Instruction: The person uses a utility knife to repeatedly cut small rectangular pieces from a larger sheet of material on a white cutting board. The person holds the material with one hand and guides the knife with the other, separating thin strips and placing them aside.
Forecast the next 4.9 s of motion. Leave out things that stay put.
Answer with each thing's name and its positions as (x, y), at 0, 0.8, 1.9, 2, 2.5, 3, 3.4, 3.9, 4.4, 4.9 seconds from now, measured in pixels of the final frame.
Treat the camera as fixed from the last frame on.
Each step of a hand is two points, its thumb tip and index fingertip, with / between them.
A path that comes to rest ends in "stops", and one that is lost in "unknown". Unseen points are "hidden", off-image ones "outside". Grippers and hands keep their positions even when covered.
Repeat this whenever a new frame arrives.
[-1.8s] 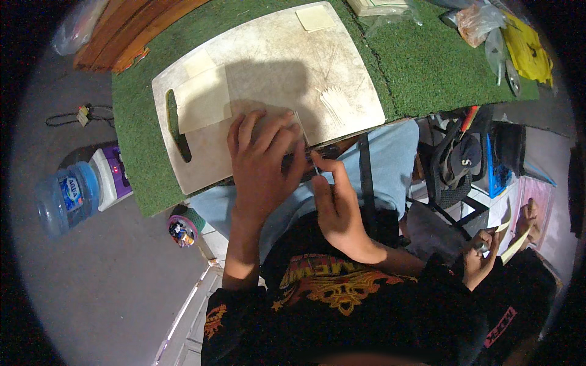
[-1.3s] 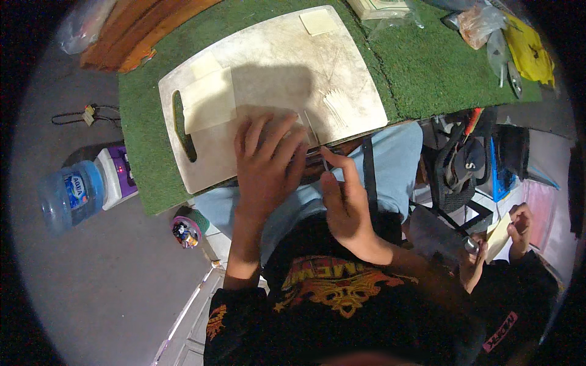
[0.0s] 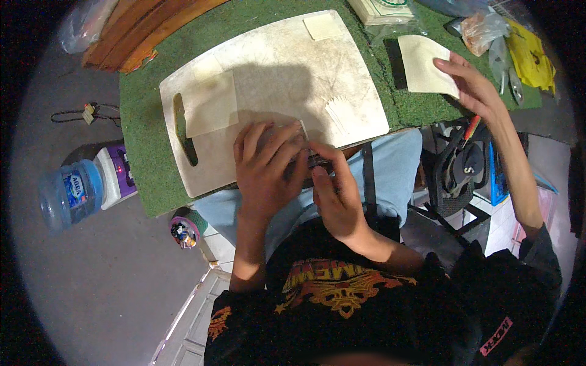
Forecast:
small utility knife: (310, 154) (310, 153) (310, 156) (310, 156) (311, 159) (315, 167) (321, 177) (313, 151) (310, 150) (311, 155)
right hand: (316, 171)/(313, 149) (315, 169)/(311, 148) (393, 16)/(383, 22) (400, 24)/(392, 28) (319, 180)/(317, 156) (321, 182)/(317, 160) (323, 195)/(321, 170) (319, 166)/(314, 145) (317, 165)/(311, 147) (317, 171)/(313, 151)

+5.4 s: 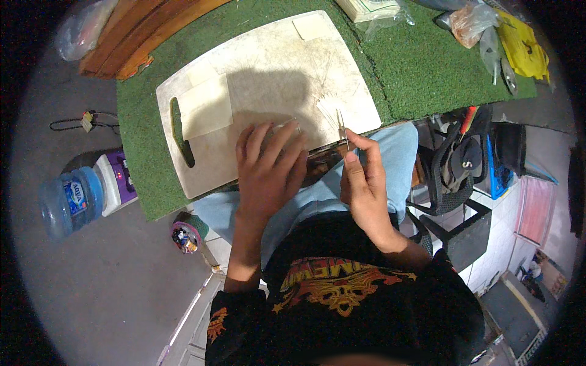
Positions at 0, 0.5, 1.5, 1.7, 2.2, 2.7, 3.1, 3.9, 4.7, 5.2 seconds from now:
small utility knife: (345, 137) (318, 170) (320, 168) (330, 160) (353, 145) (310, 156) (305, 149) (302, 145) (305, 156) (314, 172)
left hand: (300, 154)/(300, 138) (296, 154)/(294, 142) (296, 154)/(295, 139) (299, 156)/(300, 137) (316, 147)/(321, 126) (294, 151)/(291, 140) stops
right hand: (346, 156)/(343, 138) (321, 188)/(316, 167) (321, 186)/(319, 165) (332, 180)/(328, 159) (354, 163)/(352, 142) (315, 175)/(310, 150) (312, 168)/(306, 144) (308, 161)/(303, 141) (312, 170)/(309, 146) (319, 186)/(315, 161)

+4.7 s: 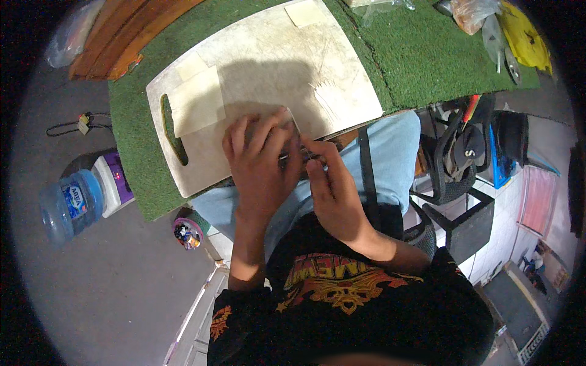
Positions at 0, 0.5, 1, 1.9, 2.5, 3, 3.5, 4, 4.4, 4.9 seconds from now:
small utility knife: (303, 148) (313, 165) (317, 149) (300, 136) (302, 142) (316, 158) (306, 141) (303, 137) (299, 134) (344, 122)
thin cream strip: hidden hidden hidden hidden hidden (301, 119) (301, 119) (301, 119) (301, 119) (332, 105)
left hand: (291, 140)/(288, 128) (292, 139)/(289, 128) (290, 139)/(288, 128) (292, 141)/(290, 127) (291, 141)/(289, 127) (292, 142)/(294, 122) (293, 140)/(286, 120) (293, 141)/(287, 120) (292, 142)/(287, 123) (302, 139)/(307, 115)
right hand: (311, 163)/(307, 138) (319, 180)/(314, 153) (323, 169)/(315, 142) (307, 150)/(299, 128) (310, 158)/(304, 133) (321, 175)/(314, 153) (313, 158)/(305, 136) (310, 149)/(300, 127) (307, 150)/(302, 126) (347, 142)/(340, 121)

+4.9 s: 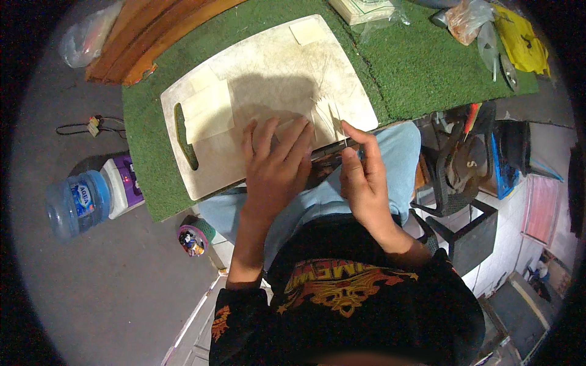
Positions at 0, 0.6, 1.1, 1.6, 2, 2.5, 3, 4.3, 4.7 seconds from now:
small utility knife: (343, 134) (326, 150) (305, 146) (303, 144) (302, 143) (300, 142) (302, 149) (340, 164) (317, 167)
left hand: (304, 149)/(308, 127) (290, 153)/(289, 140) (295, 148)/(292, 135) (296, 148)/(294, 138) (295, 149)/(292, 138) (296, 151)/(291, 139) (295, 149)/(291, 139) (299, 156)/(298, 137) (294, 151)/(293, 137)
right hand: (345, 152)/(339, 132) (330, 166)/(324, 146) (313, 162)/(306, 142) (311, 161)/(304, 141) (308, 162)/(303, 143) (306, 158)/(303, 137) (308, 164)/(306, 142) (339, 186)/(334, 165) (322, 182)/(315, 158)

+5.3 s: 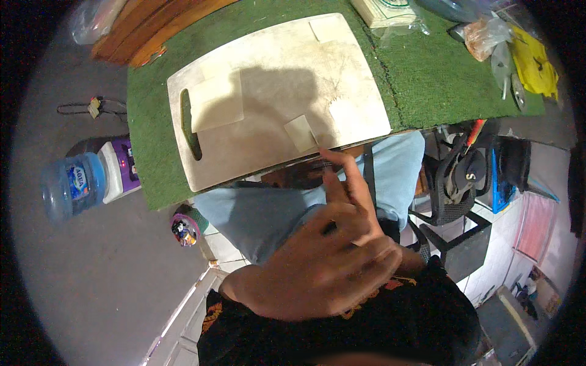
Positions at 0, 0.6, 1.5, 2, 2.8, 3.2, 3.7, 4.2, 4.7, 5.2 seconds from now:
small utility knife: (323, 157) (343, 152) (317, 148) (313, 144) (312, 143) (314, 149) (320, 163) (332, 172) (312, 140) (312, 139)
thin cream strip: (311, 131) (332, 126) hidden hidden hidden hidden hidden hidden hidden hidden
left hand: (363, 268)/(386, 256) (315, 152)/(317, 136) (300, 146)/(302, 132) (300, 147)/(303, 135) stops
right hand: (327, 176)/(321, 155) (345, 170)/(341, 150) (322, 167)/(318, 145) (319, 161)/(313, 143) (316, 161)/(314, 144) (319, 167)/(316, 148) (323, 179)/(322, 157) (333, 188)/(330, 167) (318, 157)/(313, 139) (316, 158)/(313, 139)

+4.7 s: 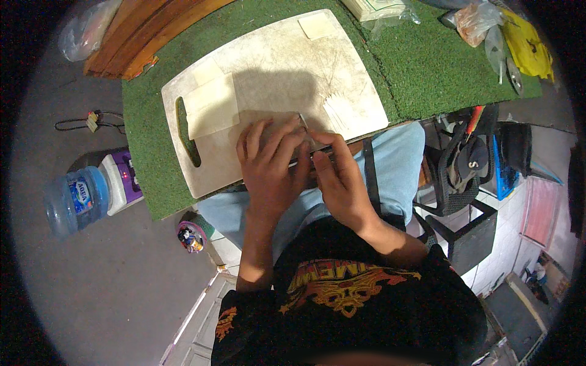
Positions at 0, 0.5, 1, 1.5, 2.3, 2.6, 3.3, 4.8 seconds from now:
small utility knife: (309, 139) (309, 138) (326, 171) (333, 168) (319, 150) (309, 141) (308, 141) (323, 175)
left hand: (302, 146)/(300, 135) (303, 146)/(300, 135) (303, 145)/(302, 132) (313, 147)/(317, 124) (300, 147)/(300, 130) stops
right hand: (317, 156)/(311, 138) (315, 157)/(310, 138) (329, 186)/(323, 165) (336, 182)/(330, 164) (323, 166)/(317, 145) (317, 158)/(312, 141) (313, 155)/(311, 139) (327, 191)/(324, 169)

